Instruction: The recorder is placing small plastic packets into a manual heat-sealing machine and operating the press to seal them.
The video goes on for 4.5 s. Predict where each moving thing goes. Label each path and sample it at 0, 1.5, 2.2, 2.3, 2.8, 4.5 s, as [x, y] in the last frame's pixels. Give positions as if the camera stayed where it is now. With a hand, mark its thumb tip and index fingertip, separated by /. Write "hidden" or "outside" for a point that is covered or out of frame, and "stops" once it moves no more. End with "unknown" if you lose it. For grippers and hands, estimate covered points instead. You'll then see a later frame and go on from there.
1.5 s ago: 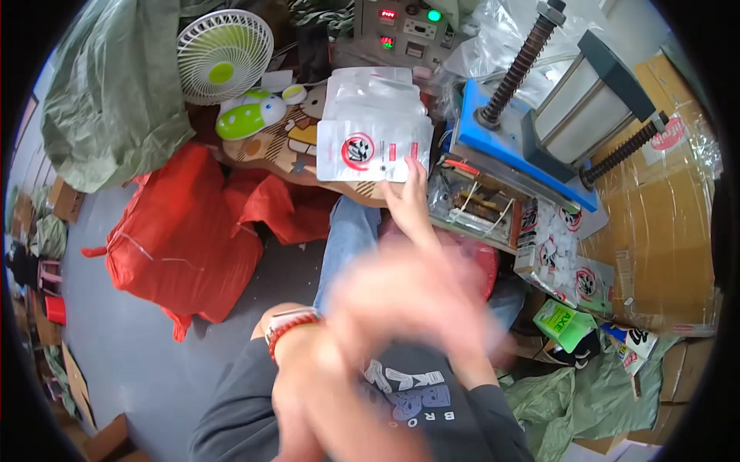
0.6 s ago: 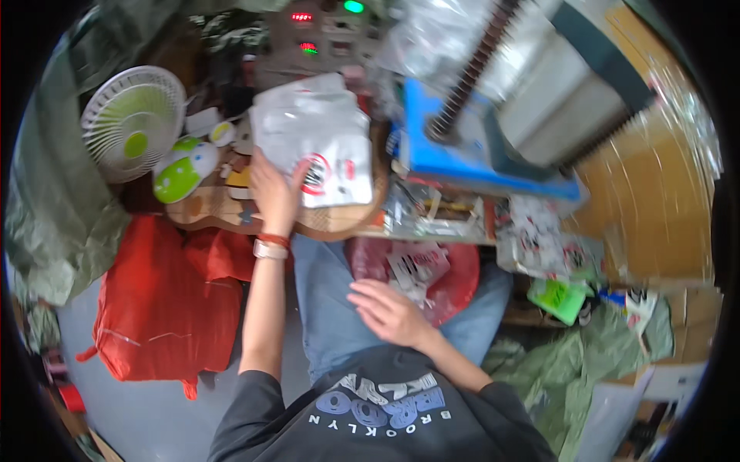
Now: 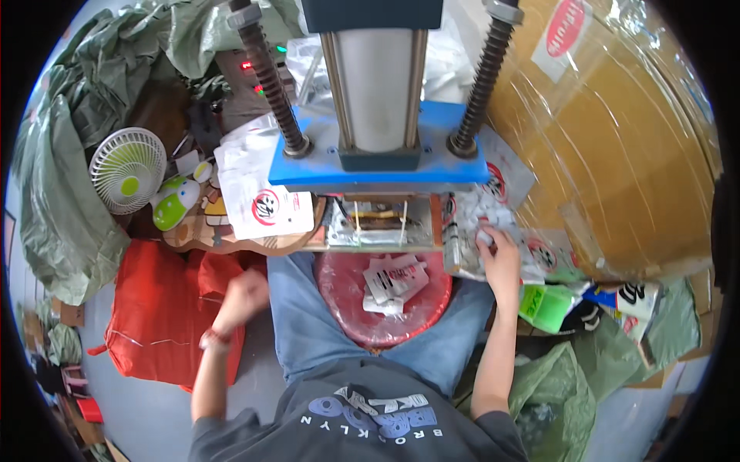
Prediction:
small white plastic spout: hidden hidden [507, 263] [472, 285] [435, 306] hidden
left hand: [258, 300]/[256, 297] [437, 430]/[440, 433] [430, 375]/[436, 370] [397, 340]/[402, 332] [343, 303]/[342, 288] [315, 243]/[298, 212]
right hand: [481, 243]/[486, 230] [487, 238]/[497, 220] [498, 267]/[507, 251] [470, 289]/[479, 273] [429, 312]/[436, 298] [473, 276]/[473, 262]

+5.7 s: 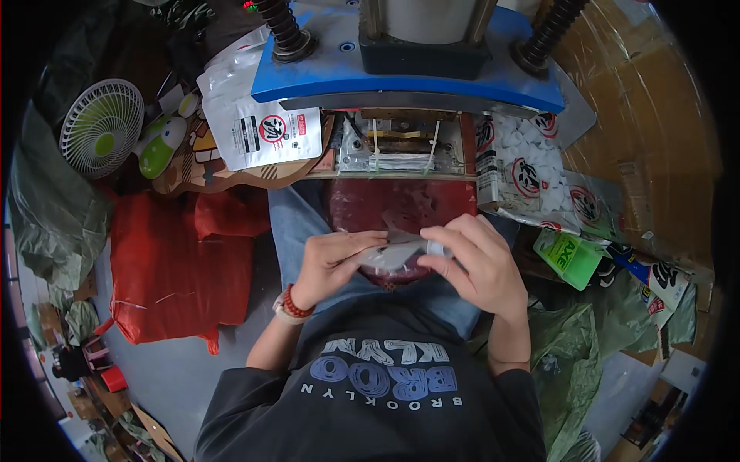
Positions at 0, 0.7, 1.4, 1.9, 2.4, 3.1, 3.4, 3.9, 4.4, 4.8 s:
silver pouch with red logo: [393, 252] [403, 197] [401, 185] hidden hidden hidden hidden hidden hidden hidden
silver pouch with red logo: [268, 131] [268, 131] [334, 229] [369, 271] [374, 269] [403, 193] [403, 193] [403, 193] hidden hidden
silver pouch with red logo: hidden hidden [263, 130] [263, 130] [263, 130] [263, 130] [282, 168] [358, 273] [403, 192] [403, 188]
silver pouch with red logo: hidden hidden hidden hidden hidden hidden [263, 127] [263, 127] [263, 127] [287, 161]
small white plastic spout: hidden hidden hidden hidden hidden hidden [522, 195] [417, 311] hidden hidden
left hand: [366, 256]/[379, 242] [389, 175]/[397, 183] [320, 247]/[328, 231] [367, 286]/[374, 270] [369, 280]/[380, 264] [372, 156]/[360, 146] [296, 191]/[287, 164] [355, 276]/[370, 262] [392, 165]/[400, 169] [292, 187]/[287, 157]
right hand: [429, 274]/[431, 238] [511, 172]/[513, 150] [423, 272]/[410, 255] [439, 326]/[431, 315] [434, 310]/[431, 297] [507, 191]/[509, 185] [518, 208]/[526, 189] [406, 307]/[405, 271] [524, 169]/[536, 143] [507, 172]/[507, 149]

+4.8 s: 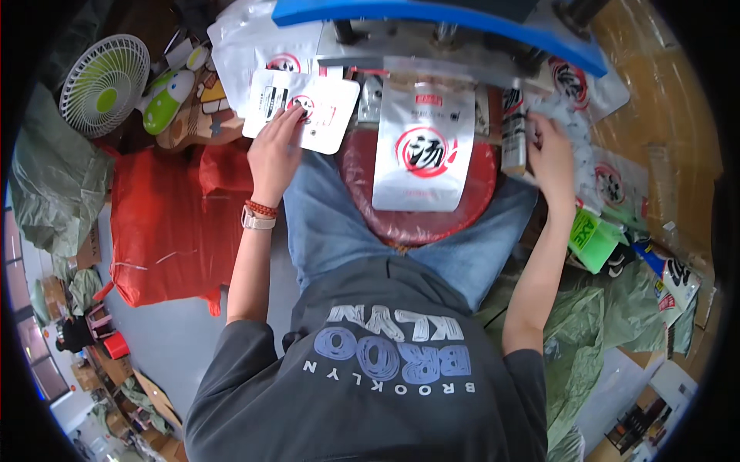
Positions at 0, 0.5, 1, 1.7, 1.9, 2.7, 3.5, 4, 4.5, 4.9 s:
silver pouch with red logo: [301, 110] [373, 183] [408, 211] [427, 151] [427, 151] hidden hidden hidden hidden hidden
silver pouch with red logo: [277, 61] [277, 61] [277, 61] [277, 61] [302, 95] [428, 162] [432, 136] hidden hidden hidden
silver pouch with red logo: hidden hidden hidden hidden hidden [277, 71] [303, 134] [432, 172] [427, 144] [427, 144]
silver pouch with red logo: hidden hidden hidden hidden hidden hidden [277, 71] [277, 71] [277, 71] [322, 143]
small white plastic spout: hidden [475, 221] [474, 247] hidden hidden hidden hidden hidden hidden hidden
small white plastic spout: hidden hidden hidden hidden [554, 166] [439, 100] hidden hidden hidden hidden
small white plastic spout: hidden hidden hidden hidden hidden hidden [543, 204] [449, 126] hidden hidden
left hand: [304, 138]/[301, 106] [335, 205]/[357, 185] [387, 223]/[399, 202] [371, 122]/[340, 91] [312, 135]/[301, 103] [412, 160]/[414, 167] [295, 157]/[294, 136] [417, 186]/[421, 178] [347, 107]/[314, 71] [303, 167]/[319, 145]
right hand: [532, 140]/[534, 117] [468, 231]/[486, 201] [454, 248]/[462, 196] [543, 149]/[547, 136] [560, 168]/[565, 156] [500, 192]/[543, 126] [512, 214]/[550, 191] [479, 205]/[518, 149] [527, 178]/[531, 168] [482, 212]/[518, 186]

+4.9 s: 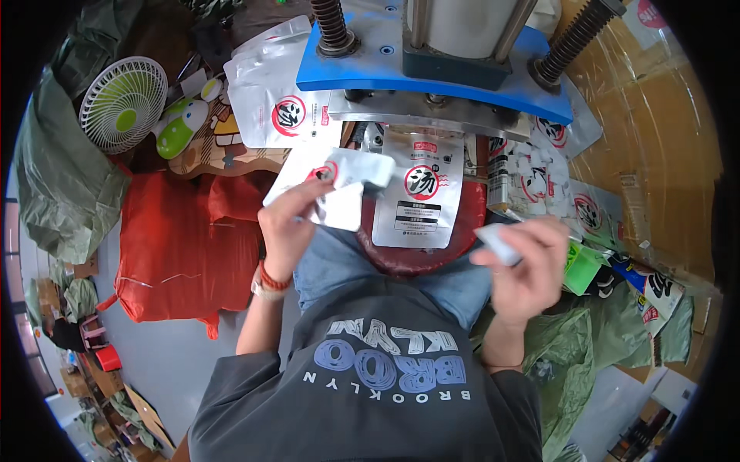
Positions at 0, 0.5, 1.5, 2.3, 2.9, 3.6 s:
silver pouch with red logo: [330, 185] [414, 212] [424, 170] hidden hidden hidden
silver pouch with red logo: [289, 114] [289, 114] [357, 200] [421, 181] [421, 181] hidden
silver pouch with red logo: hidden hidden [286, 113] [286, 113] [370, 224] [418, 185]
small white plastic spout: [497, 244] [429, 149] hidden hidden hidden hidden
left hand: [310, 204]/[326, 186] [405, 206]/[409, 205] [328, 223]/[347, 209] [359, 147]/[331, 115] [353, 242]/[372, 228] [375, 144]/[361, 134]
right hand: [463, 246]/[493, 224] [471, 222]/[507, 174] [405, 265]/[414, 239] [512, 205]/[517, 197] [407, 286]/[415, 252] [513, 190]/[518, 182]

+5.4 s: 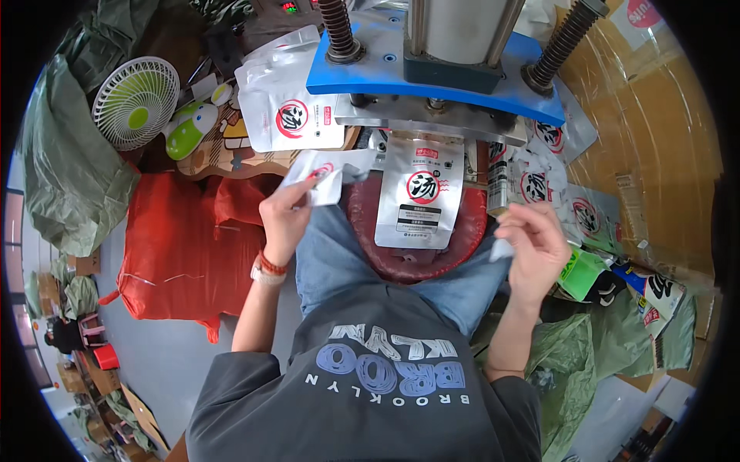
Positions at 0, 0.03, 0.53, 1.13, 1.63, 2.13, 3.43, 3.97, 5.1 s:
silver pouch with red logo: [326, 176] [331, 180] [316, 220] [338, 228] [348, 216] [363, 218] [355, 223] [401, 294] [391, 299]
left hand: [308, 199]/[318, 182] [311, 205]/[321, 185] [312, 234]/[309, 225] [333, 242]/[331, 233] [342, 227]/[339, 229] [357, 229]/[354, 230] [350, 232]/[349, 232] [392, 297]/[389, 292] [393, 300]/[386, 286]
right hand: [504, 219]/[511, 201] [499, 220]/[501, 207] [400, 236]/[403, 232] [389, 255]/[389, 250] [398, 258]/[401, 223] [391, 254]/[403, 227] [409, 233]/[410, 227] [417, 234]/[416, 228] [441, 214]/[448, 202]

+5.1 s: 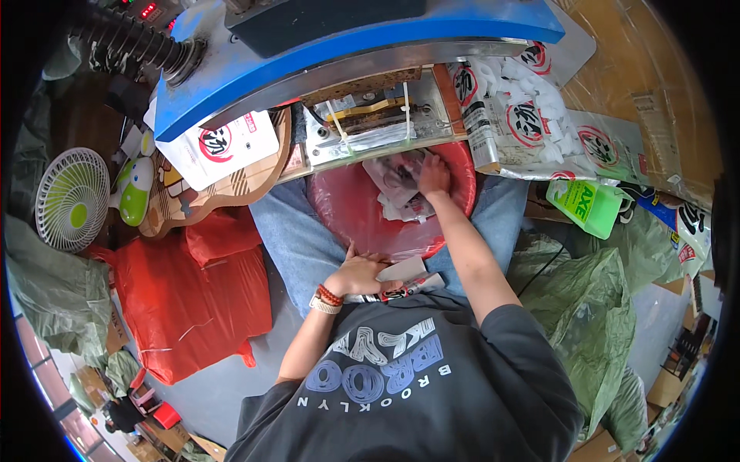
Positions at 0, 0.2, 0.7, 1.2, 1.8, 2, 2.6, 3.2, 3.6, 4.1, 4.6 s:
silver pouch with red logo: [399, 283] [395, 282] [386, 283] [381, 280] [386, 240] [384, 250] [379, 256] [347, 229] [168, 226] hidden hidden
left hand: [401, 286]/[390, 270] [399, 290]/[388, 269] [389, 291]/[386, 267] [375, 280]/[374, 279] [387, 237]/[381, 244] [380, 237]/[373, 235] [373, 245]/[359, 253] [331, 240]/[329, 243] [161, 252]/[166, 241] [244, 177]/[238, 171] [241, 171]/[231, 160]
right hand: [425, 168]/[429, 154] [396, 204]/[411, 173] [394, 190]/[397, 188] [377, 185]/[380, 181] [408, 170]/[419, 158] [407, 177]/[416, 165] [408, 172]/[413, 161] [407, 200]/[407, 192] [404, 204]/[403, 199] [406, 205]/[405, 202] [405, 198]/[407, 196]

